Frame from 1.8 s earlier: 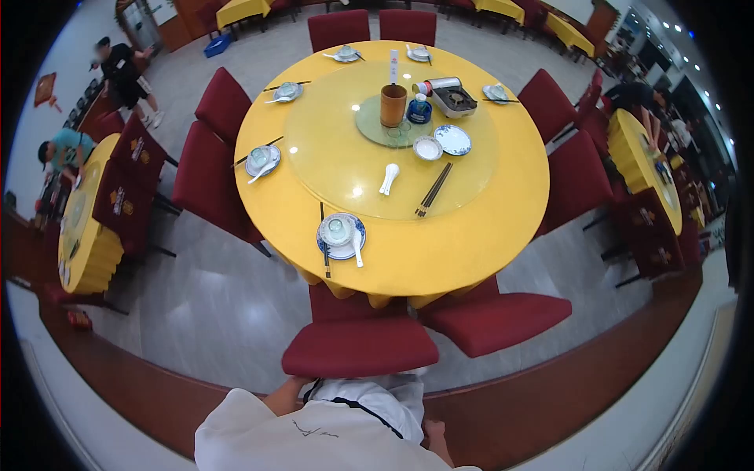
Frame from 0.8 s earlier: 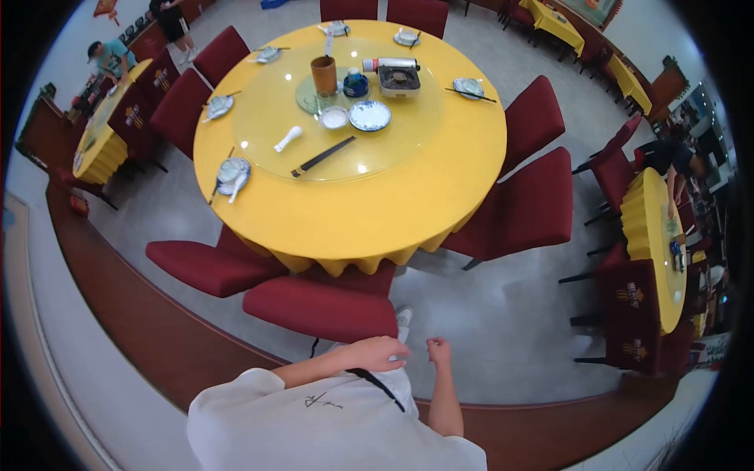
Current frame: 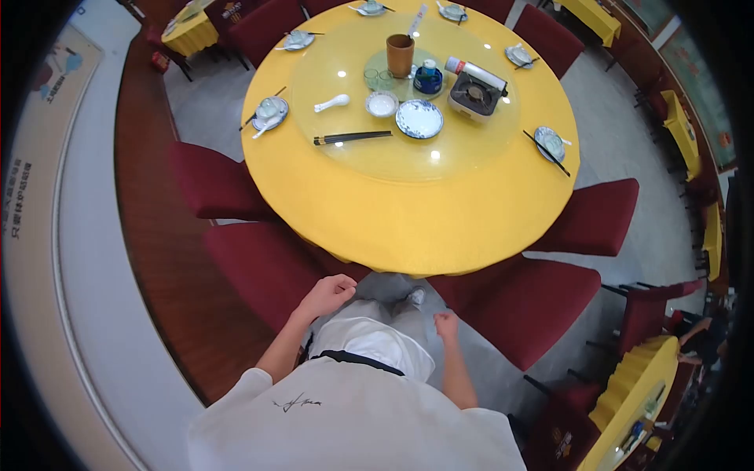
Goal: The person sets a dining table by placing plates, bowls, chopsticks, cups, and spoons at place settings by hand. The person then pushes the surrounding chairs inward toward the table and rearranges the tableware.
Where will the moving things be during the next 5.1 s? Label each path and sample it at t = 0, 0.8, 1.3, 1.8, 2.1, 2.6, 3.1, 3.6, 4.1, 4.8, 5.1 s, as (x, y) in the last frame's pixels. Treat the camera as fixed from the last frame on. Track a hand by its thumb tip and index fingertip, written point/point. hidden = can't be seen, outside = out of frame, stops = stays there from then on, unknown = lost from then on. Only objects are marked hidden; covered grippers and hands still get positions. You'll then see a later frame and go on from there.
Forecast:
blue-and-white plate: (419, 119) (419, 119) (417, 119) (421, 120) (424, 121) (381, 172) (328, 198) (332, 192) stops
left hand: (353, 291)/(353, 286) (370, 174)/(372, 172) (400, 122)/(395, 122) (408, 123)/(401, 120) (411, 125)/(404, 124) (358, 171)/(357, 172) (309, 199)/(305, 200) (313, 193)/(312, 190) (315, 194)/(311, 190) (362, 100)/(363, 103) (366, 95)/(365, 99)
right hand: (434, 316)/(436, 317) (432, 192)/(434, 196) (434, 121)/(442, 117) (435, 121)/(442, 114) (441, 121)/(448, 116) (407, 172)/(407, 170) (347, 200)/(351, 199) (352, 196)/(356, 194) (356, 195)/(360, 195) (392, 105)/(398, 100) (392, 101)/(397, 97)

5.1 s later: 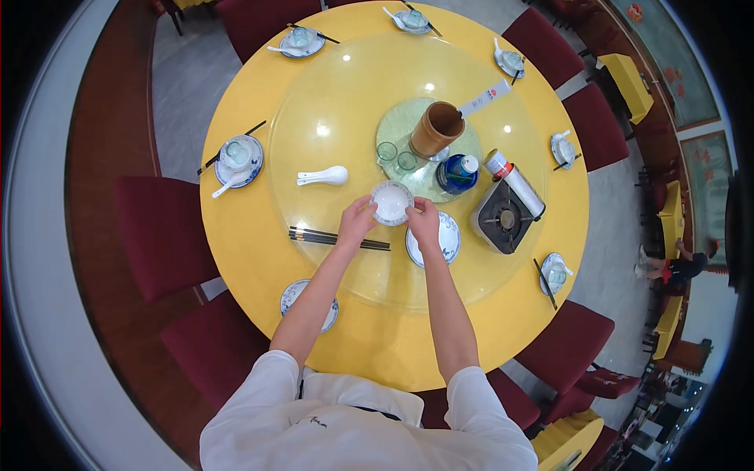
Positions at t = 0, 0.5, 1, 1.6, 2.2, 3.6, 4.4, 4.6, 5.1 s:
small white bowl: (391, 203) (394, 208) (365, 263) (308, 311) stops
pair of black chopsticks: (337, 240) (337, 240) (337, 240) (337, 240) (337, 240) (338, 239) (299, 262) (291, 294) (282, 304)
left hand: (375, 204)/(371, 196) (381, 206)/(376, 197) (339, 256)/(343, 248) (276, 311)/(284, 306) (275, 309)/(284, 305) (320, 235)/(321, 234) (280, 270)/(281, 266) (260, 311)/(261, 309) (250, 322)/(254, 322)
right hand: (407, 209)/(414, 199) (413, 216)/(422, 209) (380, 273)/(390, 265) (324, 314)/(328, 306) (326, 314)/(330, 306) (345, 239)/(342, 232) (312, 264)/(307, 257) (296, 296)/(292, 290) (285, 304)/(283, 297)

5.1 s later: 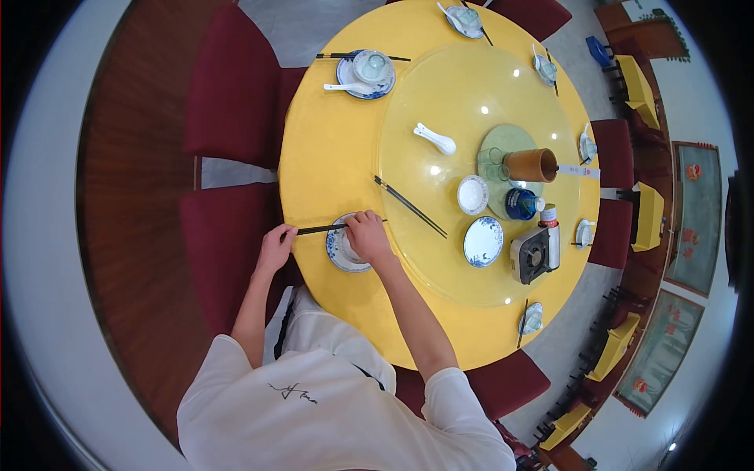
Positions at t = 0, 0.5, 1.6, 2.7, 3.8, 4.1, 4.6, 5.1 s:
left hand: (295, 230)/(294, 231) (296, 230)/(295, 232) (293, 234)/(294, 237) (310, 254)/(311, 258) (317, 260)/(315, 255) (317, 263)/(311, 252) (402, 196)/(400, 196) (480, 201)/(480, 206)
right hand: (347, 229)/(347, 222) (354, 231)/(347, 224) (349, 231)/(346, 223) (362, 228)/(369, 214) (361, 226)/(368, 213) (377, 235)/(383, 225) (495, 201)/(508, 196) (503, 184)/(518, 176)

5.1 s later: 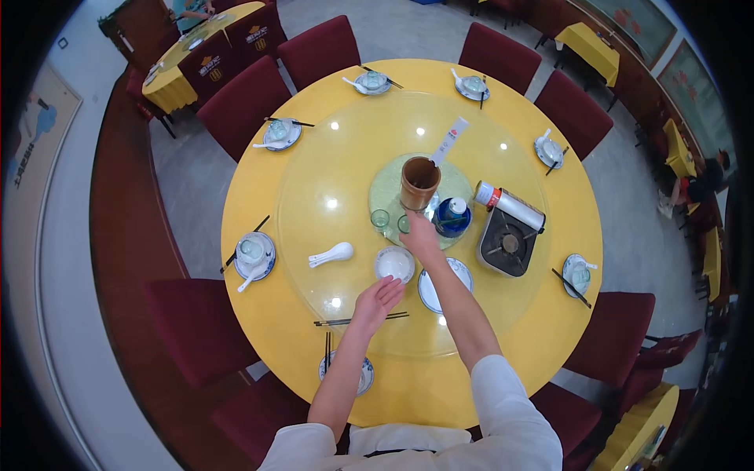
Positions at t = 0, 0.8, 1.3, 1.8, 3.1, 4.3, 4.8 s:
small clear glass cup: (405, 225) (355, 381) (340, 377) stops
white ceramic spoon: (332, 253) (332, 253) (332, 253) (332, 253) (332, 253) (335, 247) (367, 368)
left hand: (381, 279)/(392, 278) (335, 382)/(346, 381) (330, 382)/(332, 378) (324, 377)/(339, 379) (315, 365)/(323, 364) (335, 260)/(335, 254) (371, 380)/(370, 376)
right hand: (401, 235)/(408, 213) (358, 395)/(359, 374) (335, 391)/(334, 368) (340, 391)/(343, 368) (361, 377)/(365, 360) (386, 345)/(384, 339) (369, 356)/(367, 343)

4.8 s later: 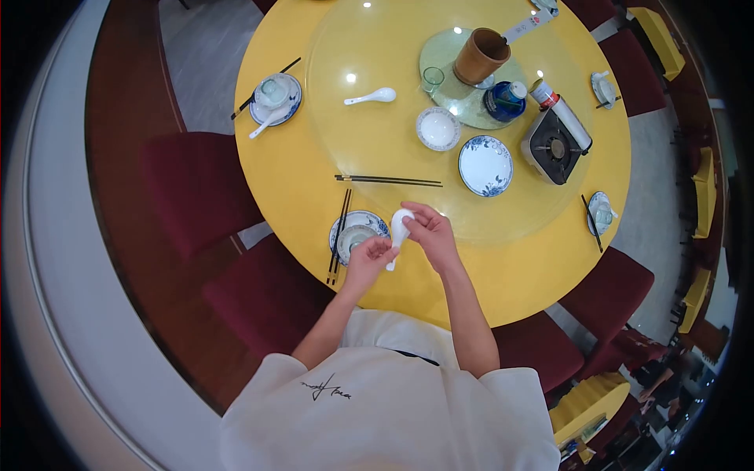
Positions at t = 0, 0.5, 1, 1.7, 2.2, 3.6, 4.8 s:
blue-and-white plate: (485, 166) (485, 166) (485, 166) (485, 166) (485, 166) (485, 166) (514, 276)
white ceramic spoon: (398, 233) (389, 258) (383, 256) (379, 259) stops
left hand: (395, 251)/(394, 246) (388, 283)/(392, 282) (378, 282)/(381, 277) (370, 281)/(369, 277) (394, 266)/(393, 256) (442, 260)/(445, 244) (520, 261)/(513, 252)
right hand: (405, 218)/(402, 204) (390, 251)/(393, 241) (382, 251)/(386, 237) (386, 255)/(391, 243) (436, 258)/(458, 235) (495, 233)/(506, 227) (519, 296)/(517, 294)

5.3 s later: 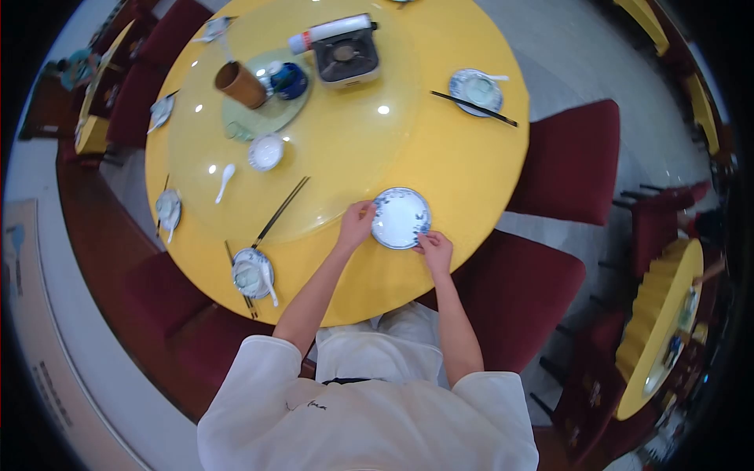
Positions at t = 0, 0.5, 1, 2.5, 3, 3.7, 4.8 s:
small white bowl: (266, 152) (266, 152) (279, 150) (403, 218) stops
pair of black chopsticks: (280, 212) (280, 212) (280, 212) (280, 212) (280, 210) (310, 214) (395, 242)
left hand: (374, 205)/(373, 205) (275, 228)/(270, 219) (259, 159)/(258, 156) (351, 207)/(349, 203) (278, 210)/(276, 204) (308, 218)/(308, 210) (367, 227)/(366, 223)
right hand: (420, 233)/(421, 235) (375, 213)/(385, 194) (280, 155)/(291, 147) (420, 235)/(432, 224) (357, 243)/(361, 231) (307, 257)/(312, 252) (428, 265)/(426, 263)

